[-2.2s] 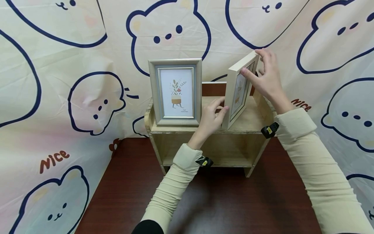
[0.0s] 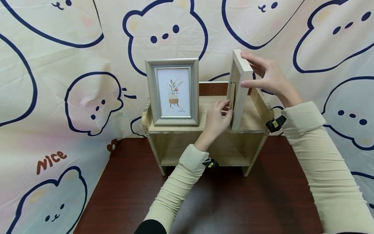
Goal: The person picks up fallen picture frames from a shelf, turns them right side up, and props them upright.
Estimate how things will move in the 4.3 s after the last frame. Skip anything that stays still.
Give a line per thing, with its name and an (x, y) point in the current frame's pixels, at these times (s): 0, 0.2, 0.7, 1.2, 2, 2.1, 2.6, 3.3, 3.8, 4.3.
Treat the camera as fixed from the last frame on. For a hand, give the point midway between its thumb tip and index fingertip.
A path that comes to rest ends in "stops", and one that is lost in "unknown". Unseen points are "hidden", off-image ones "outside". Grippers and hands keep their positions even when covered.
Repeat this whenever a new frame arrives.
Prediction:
light wooden picture frame: (239, 90) (237, 90) (233, 90) (229, 90) (230, 91) (230, 91) (230, 92) (230, 91) (230, 90) (233, 91)
left hand: (227, 105) (223, 104) (212, 104) (211, 106) (228, 104) stops
right hand: (236, 68) (234, 69) (228, 70) (220, 74) (222, 77) (222, 77) (221, 77) (221, 73) (225, 59) (232, 60)

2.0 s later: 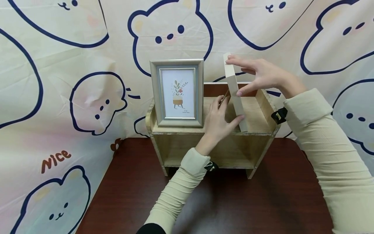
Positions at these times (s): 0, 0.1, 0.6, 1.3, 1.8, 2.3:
right hand: (228, 78) (228, 79) (227, 78) (226, 75) (230, 60) (238, 61)

